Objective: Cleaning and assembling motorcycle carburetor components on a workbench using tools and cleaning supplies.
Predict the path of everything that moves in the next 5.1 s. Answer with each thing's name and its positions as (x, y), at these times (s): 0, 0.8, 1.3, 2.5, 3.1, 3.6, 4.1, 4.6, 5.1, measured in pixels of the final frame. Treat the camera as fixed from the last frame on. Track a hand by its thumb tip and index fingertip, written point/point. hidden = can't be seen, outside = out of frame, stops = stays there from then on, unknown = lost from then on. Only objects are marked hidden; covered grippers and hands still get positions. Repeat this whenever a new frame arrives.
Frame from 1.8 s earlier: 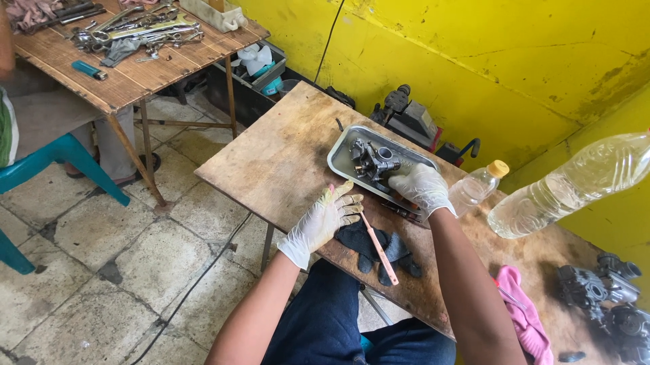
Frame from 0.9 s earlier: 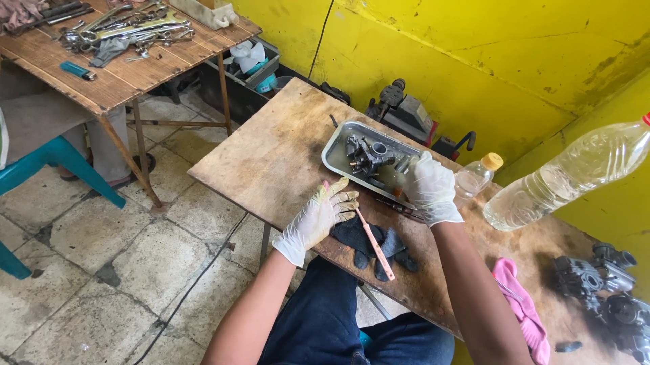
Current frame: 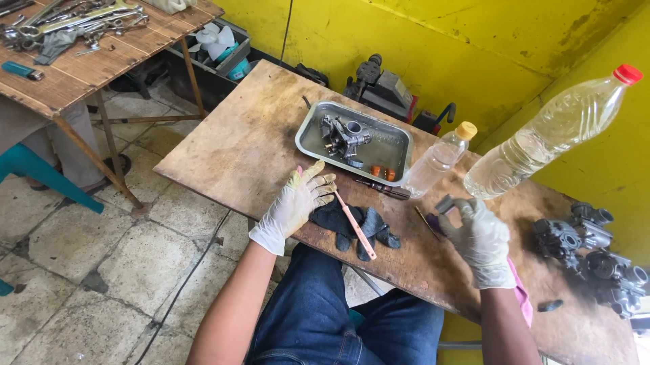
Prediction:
metal cylindrical throttle slide: (445, 204) (537, 266) (521, 252) (522, 251) (537, 249) (434, 223) (390, 202) (386, 203) (371, 183)
purple-handled screwdriver: (435, 223) (435, 223) (435, 223) (435, 223) (435, 223) (435, 223) (435, 223) (435, 223) (418, 219)
left hand: (294, 165)/(322, 162) (300, 166)/(327, 162) (301, 167)/(325, 163) (301, 169)/(326, 162) (301, 169)/(324, 161) (327, 172)/(328, 152) (393, 209)/(395, 173) (390, 208)/(396, 185) (376, 189)/(380, 159)
right hand: (441, 217)/(457, 203) (533, 271)/(548, 258) (536, 266)/(540, 252) (532, 258)/(539, 245) (513, 242)/(516, 240) (426, 229)/(437, 210) (386, 205)/(390, 188) (389, 205)/(392, 200) (421, 229)/(423, 215)

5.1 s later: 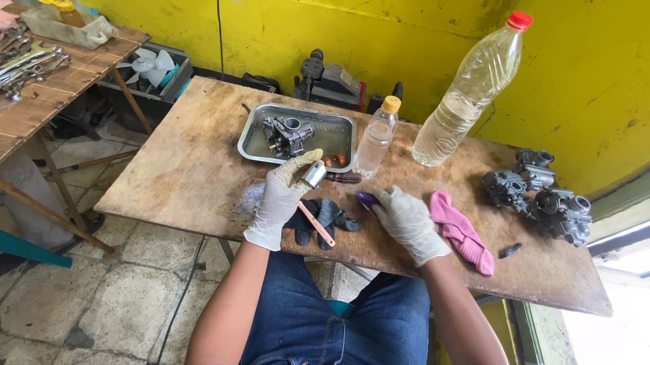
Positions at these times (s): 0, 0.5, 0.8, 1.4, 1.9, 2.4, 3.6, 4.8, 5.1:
metal cylindrical throttle slide: (314, 174) (301, 176) (306, 178) (311, 182) (345, 203) hidden (378, 240) (370, 237) (367, 236)
pink sock rag: (460, 231) (460, 231) (438, 208) (465, 221) (419, 234) (380, 242) (391, 250) (388, 256) (385, 255)
left hand: (319, 180)/(317, 150) (306, 180)/(301, 152) (311, 182)/(307, 153) (317, 188)/(313, 159) (350, 213)/(352, 181) (383, 231)/(387, 209) (388, 236)/(386, 215) (382, 235)/(378, 214) (378, 232)/(380, 215)
right hand: (376, 208)/(375, 194) (413, 211)/(425, 209) (443, 214)/(447, 212) (489, 195)/(486, 201) (444, 221)/(454, 210) (390, 224)/(390, 215) (392, 225)/(391, 230) (384, 234)/(390, 233) (374, 256)/(390, 225)

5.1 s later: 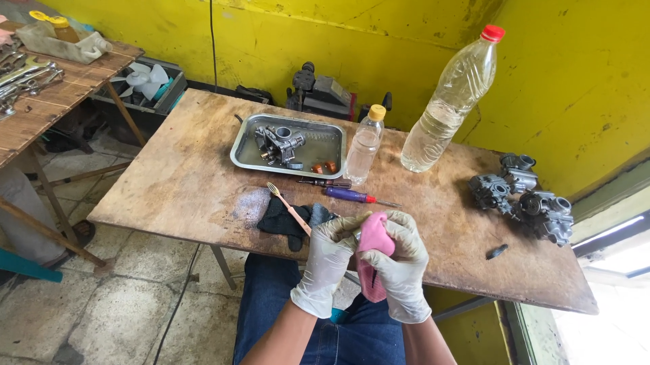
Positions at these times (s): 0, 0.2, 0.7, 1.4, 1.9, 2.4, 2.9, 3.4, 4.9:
metal cylindrical throttle slide: (357, 236) (362, 240) (368, 239) (362, 241) (364, 240) (366, 239) (365, 238) (361, 240) (376, 249)
pink sock rag: (373, 251) (377, 258) (380, 255) (379, 257) (370, 253) (377, 268) (372, 262) (370, 263) (371, 284)
left hand: (368, 232)/(369, 215) (370, 237)/(370, 219) (374, 237)/(374, 222) (374, 238)/(376, 223) (369, 239)/(369, 223) (372, 239)/(375, 222) (369, 239)/(372, 249) (365, 236)/(371, 255) (387, 254)/(377, 227)
right hand: (364, 254)/(379, 224) (378, 239)/(378, 222) (383, 228)/(381, 220) (374, 231)/(377, 236) (364, 248)/(383, 234) (386, 232)/(384, 233) (385, 234)/(381, 231) (374, 242)/(376, 239) (394, 240)/(385, 232)

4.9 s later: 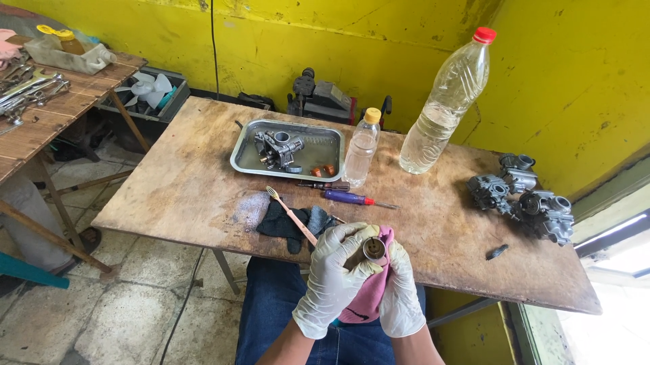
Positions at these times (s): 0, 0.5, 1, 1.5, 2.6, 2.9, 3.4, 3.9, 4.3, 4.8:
metal cylindrical throttle slide: (373, 250) (368, 245) (363, 255) (353, 245) (366, 261) (366, 262) (369, 258) (364, 264) (363, 288) (352, 281)
pink sock rag: (370, 286) (383, 275) (388, 308) (360, 301) (393, 304) (395, 301) (390, 308) (388, 302) (400, 308) (424, 248)
left hand: (384, 255)/(373, 228) (378, 255)/(368, 226) (376, 258)/(365, 226) (349, 241)/(357, 222) (379, 271)/(380, 242) (384, 276)/(382, 249) (378, 276)/(383, 237) (377, 277)/(365, 254) (383, 304)/(351, 290) (372, 288)/(372, 277)
right hand: (392, 242)/(384, 234) (397, 250)/(401, 238) (362, 278)/(374, 252) (356, 259)/(355, 252) (387, 267)/(374, 271) (389, 272)/(376, 259) (393, 256)/(385, 264) (384, 266)/(380, 283) (379, 292)/(378, 303) (454, 200)/(446, 195)

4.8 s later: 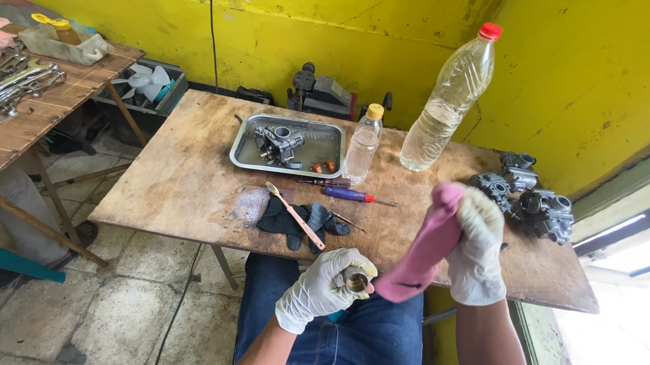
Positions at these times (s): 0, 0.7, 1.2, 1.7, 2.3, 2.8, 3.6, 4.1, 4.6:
metal cylindrical throttle slide: (355, 279) (352, 265) (364, 264) (409, 221) (408, 219) (420, 212) (438, 201) stops
pink sock rag: (427, 245) (365, 220) stops
orange carburetor float: (324, 166) (324, 166) (324, 166) (324, 166) (324, 166) (324, 166) (324, 166) (322, 155) (320, 141)
left hand: (372, 285)/(374, 274) (367, 273)/(364, 262) (377, 275)/(358, 220) (411, 258)/(411, 231) (426, 290)/(426, 294) (372, 313)/(376, 313) (286, 170)/(291, 177) (295, 101)/(297, 110) (305, 133)/(312, 112)
right hand: (457, 197)/(449, 192) (387, 218)/(388, 202) (376, 265)/(363, 263) (425, 217)/(419, 214) (396, 224)/(400, 212) (445, 196)/(445, 213) (319, 174)/(327, 170) (311, 166)/(318, 167) (325, 141)/(325, 151)

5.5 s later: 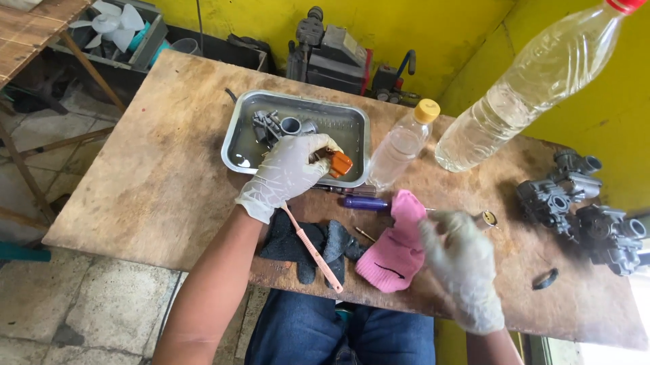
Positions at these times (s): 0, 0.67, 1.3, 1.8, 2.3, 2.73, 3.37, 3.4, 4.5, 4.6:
pink sock rag: (394, 246) (408, 232) (416, 229) (413, 243) (409, 247) (387, 235) (377, 233) (378, 233) (381, 241) (382, 240)
orange carburetor float: (337, 162) (340, 167) (343, 171) (344, 174) (346, 175) (358, 196) hidden hidden (364, 238) (368, 235)
left hand: (324, 160)/(340, 154) (327, 166)/(342, 159) (331, 170)/(344, 163) (332, 174)/(344, 165) (339, 174)/(344, 166) (354, 188)/(360, 187) (347, 203)/(350, 197) (346, 202)/(350, 197) (356, 223)/(368, 232) (358, 224)/(362, 234)
right hand: (419, 219)/(424, 224) (420, 268)/(419, 253) (423, 259)/(431, 256) (443, 265)/(443, 262) (415, 220)/(423, 208) (380, 203)/(390, 198) (364, 208)/(375, 199) (364, 207)/(375, 199) (377, 226)/(373, 201) (375, 218)/(369, 200)

